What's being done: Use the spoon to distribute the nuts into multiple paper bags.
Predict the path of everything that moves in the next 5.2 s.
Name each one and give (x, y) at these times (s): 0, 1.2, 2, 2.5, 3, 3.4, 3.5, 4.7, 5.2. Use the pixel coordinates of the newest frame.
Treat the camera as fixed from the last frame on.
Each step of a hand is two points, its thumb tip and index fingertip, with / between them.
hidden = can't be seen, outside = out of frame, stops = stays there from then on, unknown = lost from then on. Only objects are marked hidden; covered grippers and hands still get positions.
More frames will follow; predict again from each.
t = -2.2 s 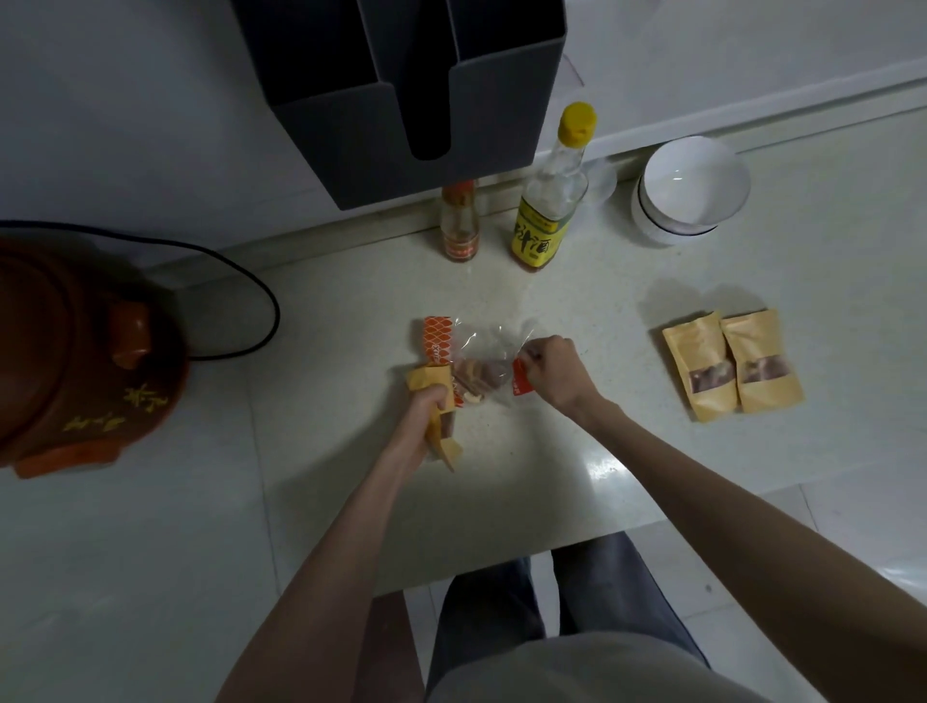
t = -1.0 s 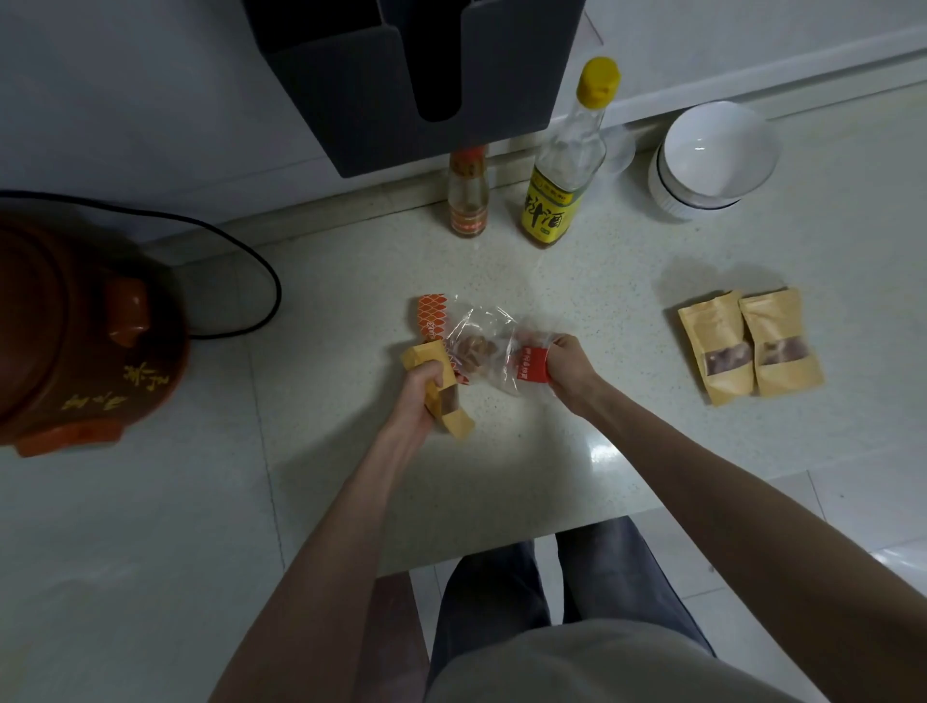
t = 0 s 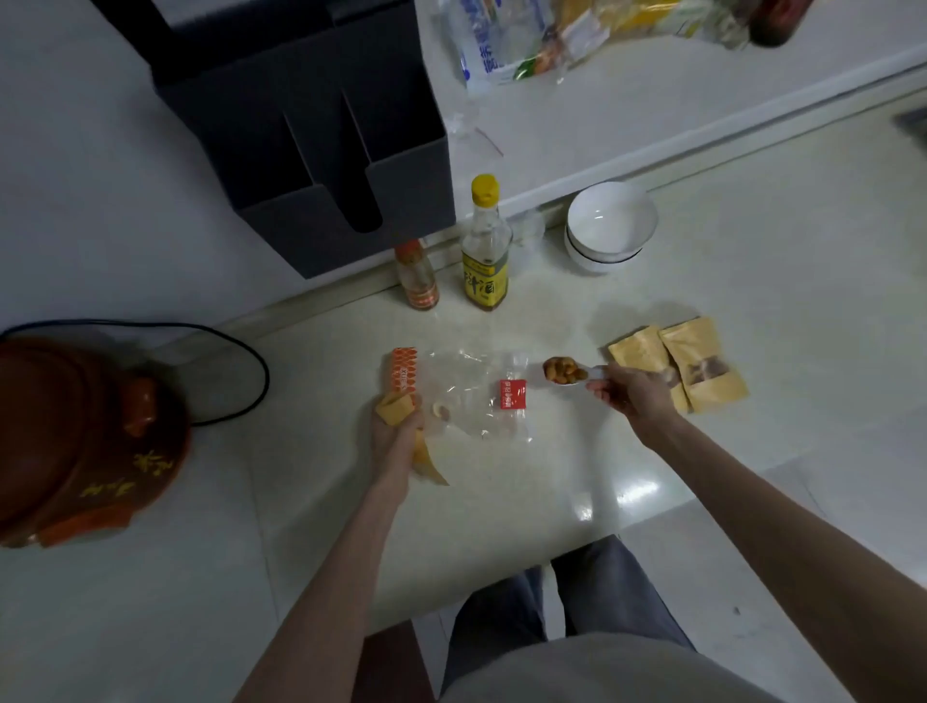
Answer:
white ceramic soup spoon: (582, 373) (447, 282) (534, 379) (500, 388) (495, 375) (482, 379) (479, 379) (449, 386) (456, 384)
clear plastic nut bag with red print: (463, 391) (463, 391) (463, 391) (476, 377) (463, 378) (453, 378) (452, 379) (443, 382) (443, 381)
kraft paper pouch with window: (414, 436) (421, 342) (409, 428) (417, 430) (416, 432) (412, 428) (411, 428) (390, 413) (387, 411)
left hand: (426, 413)/(416, 406) (456, 352)/(411, 297) (425, 401)/(416, 394) (434, 424)/(428, 383) (431, 426)/(430, 396) (426, 420)/(425, 411) (425, 418)/(425, 415) (401, 412)/(413, 403) (402, 409)/(406, 400)
right hand: (605, 368)/(597, 371) (472, 226)/(465, 277) (543, 366)/(537, 387) (528, 374)/(514, 379) (514, 367)/(511, 384) (505, 370)/(500, 383) (505, 371)/(501, 385) (475, 393)/(457, 386) (477, 374)/(463, 377)

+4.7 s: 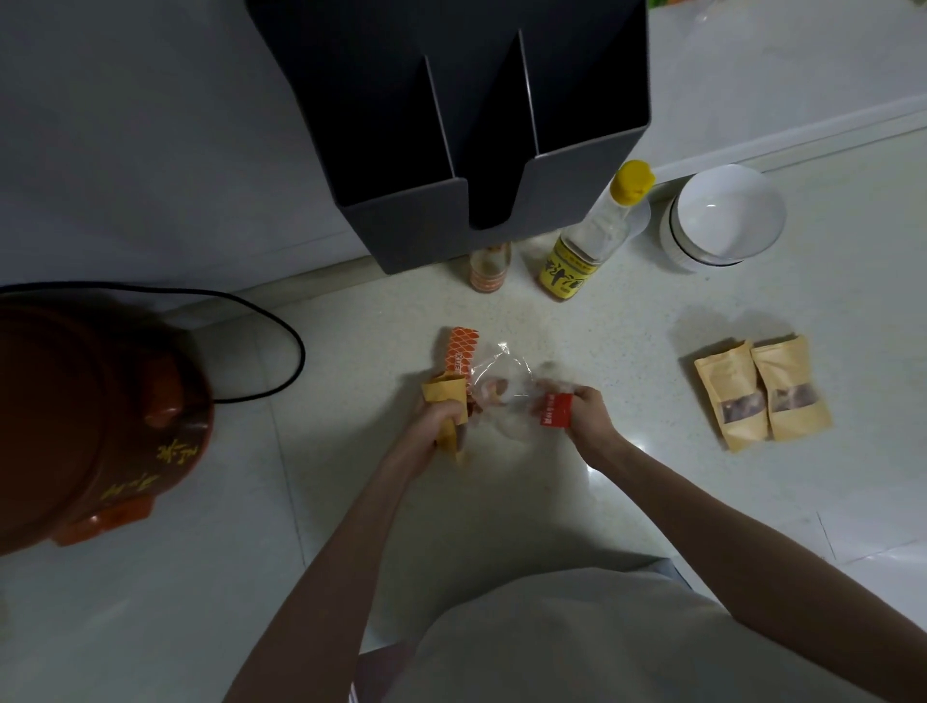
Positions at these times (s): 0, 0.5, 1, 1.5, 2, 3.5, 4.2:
white ceramic soup spoon: (516, 391) (524, 390) (612, 384) (661, 401) (630, 456) (647, 433) (633, 414)
clear plastic nut bag with red print: (508, 386) (509, 385) (525, 395) stops
kraft paper pouch with window: (449, 417) (447, 416) (447, 450) (508, 450) (563, 451) (470, 465) (479, 450)
left hand: (465, 421)/(473, 406) (465, 417)/(467, 404) (467, 439)/(467, 417) (520, 457)/(522, 424) (602, 458)/(568, 403) (487, 441)/(478, 422) (494, 433)/(492, 421)
right hand: (543, 401)/(527, 394) (549, 381)/(534, 385) (636, 382)/(621, 388) (705, 387)/(678, 394) (655, 438)/(631, 435) (684, 396)/(656, 418) (671, 389)/(644, 405)

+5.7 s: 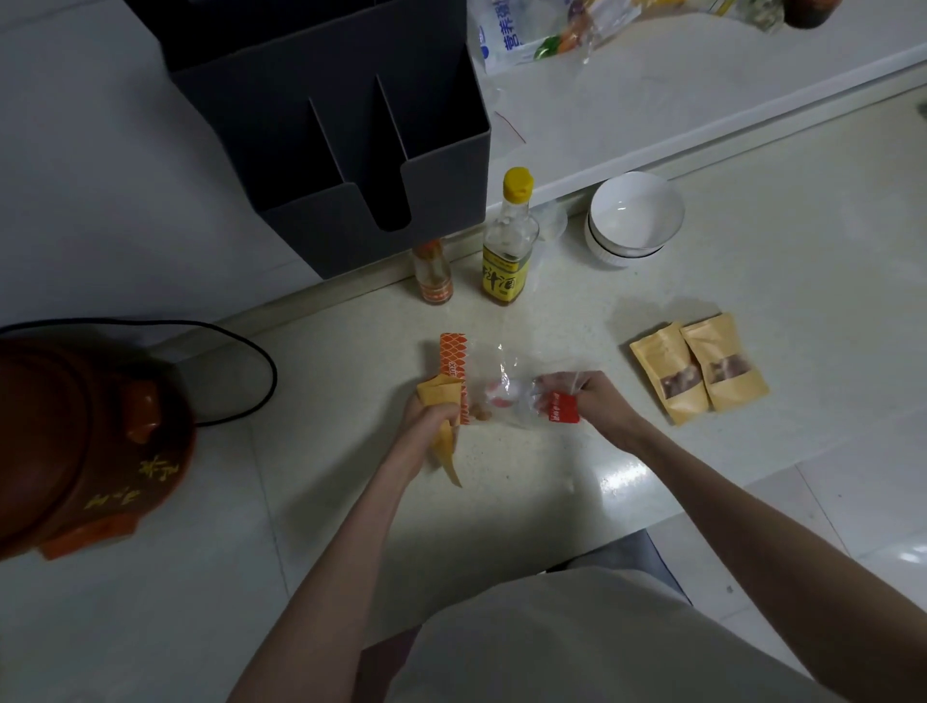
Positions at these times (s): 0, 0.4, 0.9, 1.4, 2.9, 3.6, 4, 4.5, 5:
white ceramic soup spoon: (521, 390) (511, 389) (503, 405) (499, 419) (526, 411) (516, 415) (515, 416) (514, 420) (548, 386)
clear plastic nut bag with red print: (507, 387) (492, 387) (489, 391) (493, 400) (511, 407) (504, 406) (502, 406) (513, 411) (501, 394)
kraft paper pouch with window: (443, 428) (440, 437) (442, 443) (448, 441) (456, 457) (458, 452) (459, 450) (453, 454) (447, 453)
left hand: (458, 421)/(466, 405) (454, 430)/(456, 425) (460, 438)/(460, 432) (457, 439)/(461, 430) (474, 454)/(480, 438) (474, 445)/(477, 434) (473, 447)/(475, 432) (464, 451)/(467, 432) (457, 446)/(464, 433)
right hand: (548, 386)/(535, 385) (524, 374)/(521, 385) (506, 390)/(521, 395) (526, 412)/(516, 419) (555, 408)/(546, 416) (519, 413)/(537, 424) (531, 418)/(524, 423) (549, 406)/(534, 408) (578, 385)/(567, 385)

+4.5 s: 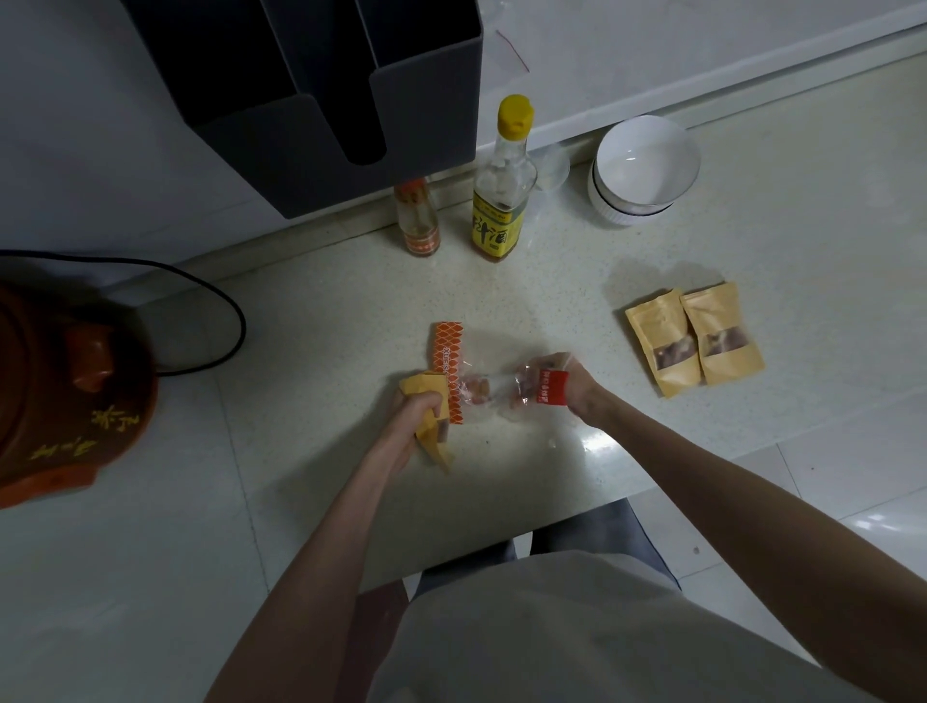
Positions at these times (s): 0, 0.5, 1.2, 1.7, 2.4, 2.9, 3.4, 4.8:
white ceramic soup spoon: (497, 386) (534, 351) (612, 352) (571, 333) (564, 191) (596, 183) (581, 224) (351, 68)
clear plastic nut bag with red print: (497, 375) (486, 357) (496, 359) stops
kraft paper pouch with window: (432, 417) (425, 416) (439, 399) (459, 389) (492, 256) (530, 247) (493, 305) (373, 368)
left hand: (443, 415)/(447, 396) (436, 410)/(443, 396) (455, 383)/(452, 371) (476, 379)/(467, 336) (541, 266)/(491, 201) (555, 256)/(521, 179) (548, 318)/(488, 230) (419, 373)/(381, 313)
right hand: (535, 373)/(519, 374) (568, 352)/(556, 351) (645, 358)/(631, 358) (609, 328)/(593, 333) (676, 144)/(640, 177) (726, 114)/(674, 185) (693, 196)/(654, 230) (311, 25)/outside

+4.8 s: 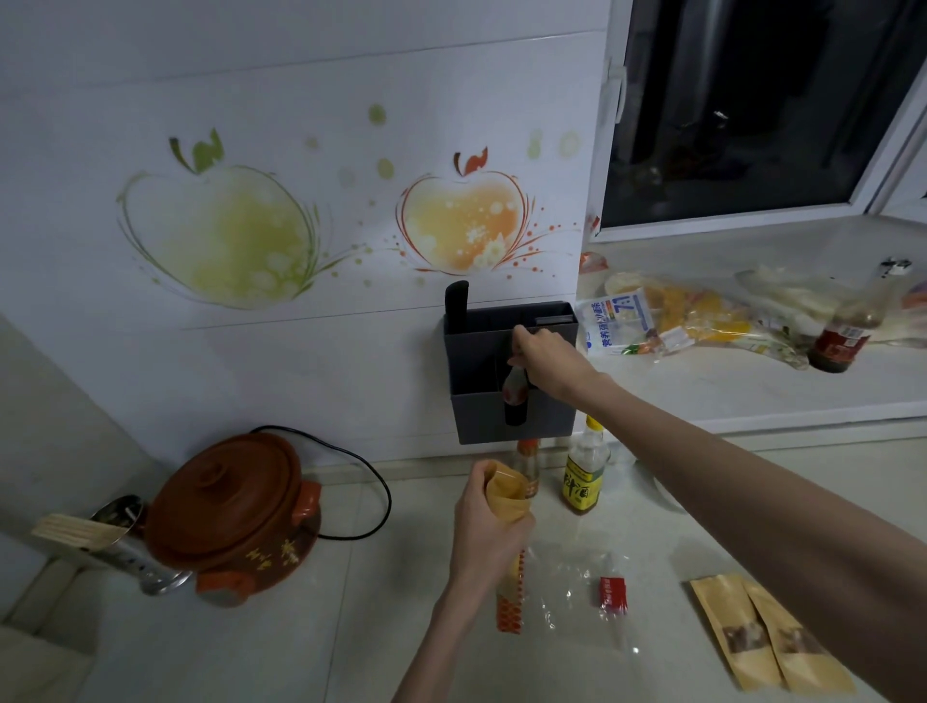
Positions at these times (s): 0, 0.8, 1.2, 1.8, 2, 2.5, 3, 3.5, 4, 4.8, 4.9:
kraft paper pouch with window: (508, 510) (517, 507) (513, 509) (580, 522) (609, 530) (713, 501) (874, 500) outside outside outside outside
left hand: (530, 522)/(521, 481) (538, 518)/(530, 476) (537, 519)/(523, 479) (604, 536)/(578, 487) (634, 548)/(610, 500) (755, 501)/(701, 446) (872, 461)/(870, 442) (924, 517)/outside outside (911, 561)/outside (906, 547)/(916, 555)
right hand: (513, 371)/(521, 355) (520, 372)/(518, 365) (528, 393)/(509, 389) (585, 515)/(583, 516) (604, 529)/(614, 539) (728, 480)/(750, 497) (900, 472)/(908, 471) outside outside outside outside

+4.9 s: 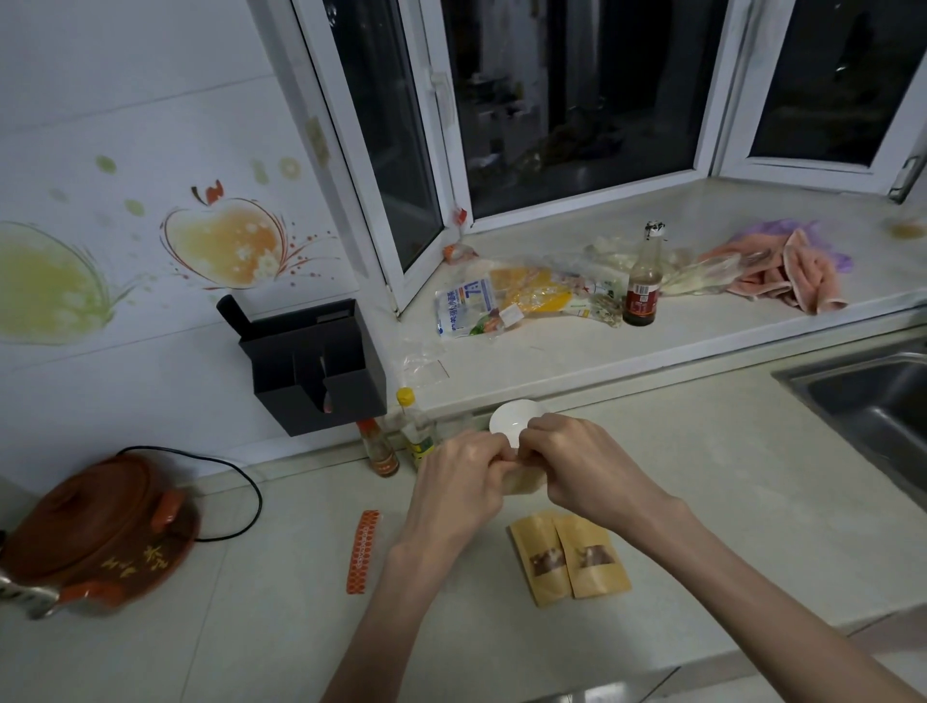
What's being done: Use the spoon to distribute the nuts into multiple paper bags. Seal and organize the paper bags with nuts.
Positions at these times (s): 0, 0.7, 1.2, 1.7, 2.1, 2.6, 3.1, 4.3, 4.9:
kraft paper pouch with window: (523, 477) (516, 491) (504, 537) (490, 609) (467, 588) (459, 581) (450, 590) stops
kraft paper pouch with window: (542, 558) (542, 558) (542, 558) (542, 558) (542, 558) (542, 558) (542, 558) (526, 528) (473, 464)
left hand: (505, 459)/(509, 463) (487, 469)/(492, 476) (476, 518)/(475, 518) (454, 566)/(452, 555) (455, 584)/(448, 560) (444, 576)/(440, 562) (493, 555)/(497, 532) (513, 514)/(511, 509) (457, 442)/(462, 437)
right hand: (558, 468)/(536, 468) (556, 465)/(535, 467) (519, 501)/(522, 505) (492, 612)/(493, 596) (469, 580)/(473, 574) (472, 574)/(475, 564) (546, 606)/(536, 601) (594, 508)/(566, 499) (488, 447)/(479, 440)

